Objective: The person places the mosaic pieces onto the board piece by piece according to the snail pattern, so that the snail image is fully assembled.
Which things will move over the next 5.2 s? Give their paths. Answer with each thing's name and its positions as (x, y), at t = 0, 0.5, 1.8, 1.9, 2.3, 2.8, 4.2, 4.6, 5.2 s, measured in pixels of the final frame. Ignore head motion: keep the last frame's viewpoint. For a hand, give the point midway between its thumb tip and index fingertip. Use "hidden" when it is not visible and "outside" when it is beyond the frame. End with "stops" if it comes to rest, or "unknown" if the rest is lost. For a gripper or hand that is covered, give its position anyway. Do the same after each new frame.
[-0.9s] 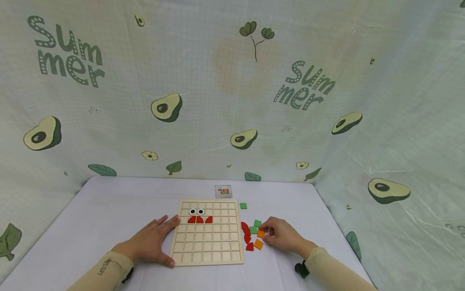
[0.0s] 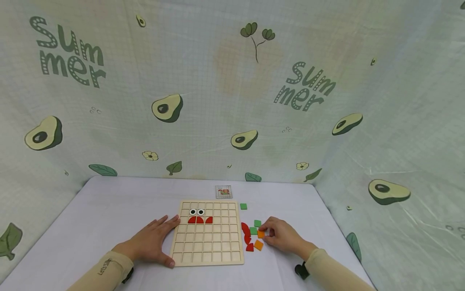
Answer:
orange square tile: (261, 234) (261, 233) (259, 222) (255, 219) (228, 215) (217, 219) stops
right hand: (262, 239) (263, 238) (259, 226) (255, 223) (228, 220) (218, 223) (267, 245) stops

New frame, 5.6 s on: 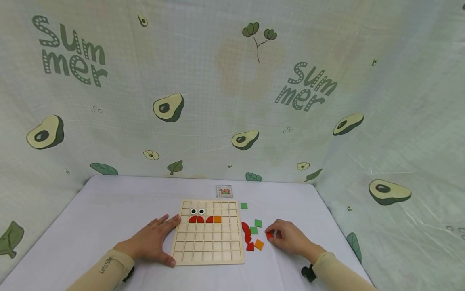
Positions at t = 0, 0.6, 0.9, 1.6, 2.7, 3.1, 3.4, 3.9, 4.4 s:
red quarter-circle tile: (270, 236) (269, 232) (269, 232) (267, 228) (225, 219) stops
right hand: (269, 240) (269, 237) (269, 236) (266, 232) (224, 223) (225, 223) (237, 224) (267, 228) (268, 229)

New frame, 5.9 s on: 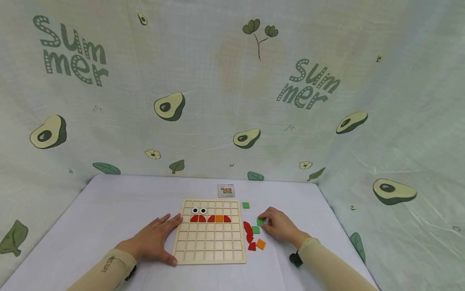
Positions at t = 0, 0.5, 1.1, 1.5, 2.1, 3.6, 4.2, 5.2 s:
green square tile: (261, 222) (262, 220) (228, 216) (202, 225) stops
right hand: (261, 226) (263, 225) (228, 219) (203, 228) (201, 230) (260, 229) (250, 228) (251, 223)

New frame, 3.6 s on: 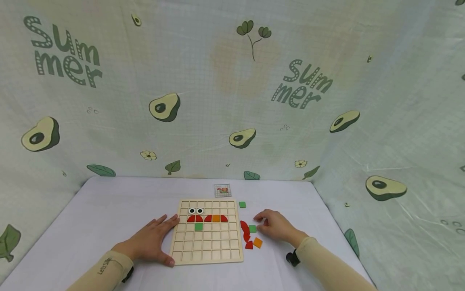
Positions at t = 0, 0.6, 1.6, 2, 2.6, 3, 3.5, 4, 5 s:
red quarter-circle tile: (243, 225) (243, 225) (246, 216) (245, 219) (247, 217) (247, 218) (248, 218) (248, 216) (222, 219)
right hand: (257, 228) (247, 227) (248, 222) (246, 224) (246, 222) (247, 223) (248, 223) (249, 221) (223, 223)

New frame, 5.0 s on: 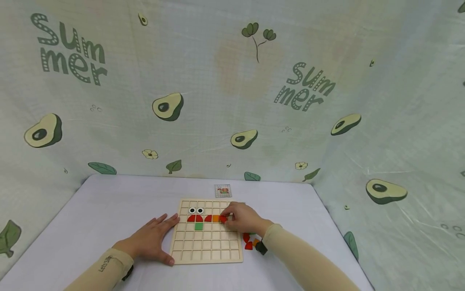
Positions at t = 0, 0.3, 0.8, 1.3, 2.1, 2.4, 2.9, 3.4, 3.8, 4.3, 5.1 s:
red quarter-circle tile: (223, 219) (208, 225) stops
orange square tile: (255, 242) (255, 242) (255, 242) (255, 242) (255, 242) (257, 241) (258, 240) (258, 240) (258, 240) (260, 240) (256, 230)
right hand: (224, 223) (210, 228) (209, 229) (237, 225) (260, 246) (259, 247) (260, 246) (259, 245) (259, 246) (261, 244) (256, 234)

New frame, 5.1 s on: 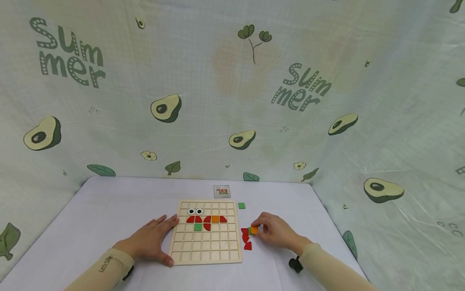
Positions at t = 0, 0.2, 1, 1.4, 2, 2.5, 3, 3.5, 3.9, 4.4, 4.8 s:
orange square tile: (254, 230) (251, 227) (237, 222) (217, 227) stops
red quarter-circle tile: (245, 231) (245, 231) (245, 231) (245, 231) (245, 231) (245, 231) (245, 231) (245, 231) (244, 230) (243, 226) (245, 222)
right hand: (255, 234) (251, 232) (236, 227) (217, 230) (216, 230) (224, 227) (254, 227) (251, 233) (246, 236) (245, 230) (248, 222)

